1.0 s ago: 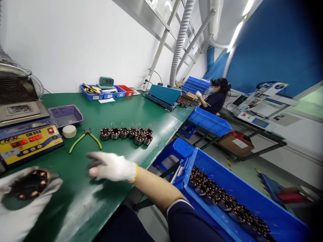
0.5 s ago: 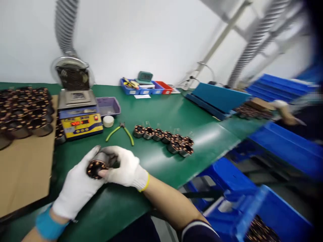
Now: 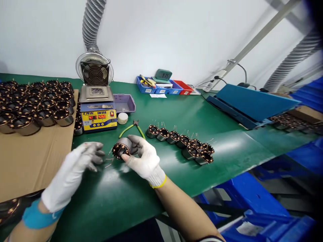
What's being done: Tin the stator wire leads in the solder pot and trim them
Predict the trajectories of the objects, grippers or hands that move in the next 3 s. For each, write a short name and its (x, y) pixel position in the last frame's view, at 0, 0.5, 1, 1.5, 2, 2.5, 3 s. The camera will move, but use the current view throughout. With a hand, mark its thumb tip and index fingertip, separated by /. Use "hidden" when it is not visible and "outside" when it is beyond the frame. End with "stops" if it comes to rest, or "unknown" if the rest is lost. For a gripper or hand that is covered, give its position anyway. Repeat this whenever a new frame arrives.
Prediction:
copper-wound stator with wire leads: (123, 149) (126, 146) (123, 148) (123, 148) (121, 151) (121, 152) (114, 85)
left hand: (99, 149)/(103, 153) (98, 159)/(89, 172) (117, 161)/(110, 167) (117, 165)/(107, 175) (116, 161)/(110, 164) (116, 159)/(105, 172) (117, 168)/(115, 163)
right hand: (122, 156)/(127, 137) (124, 156)/(131, 136) (122, 157)/(130, 137) (122, 157)/(130, 137) (120, 160)/(128, 139) (119, 161)/(127, 141) (110, 91)/(118, 77)

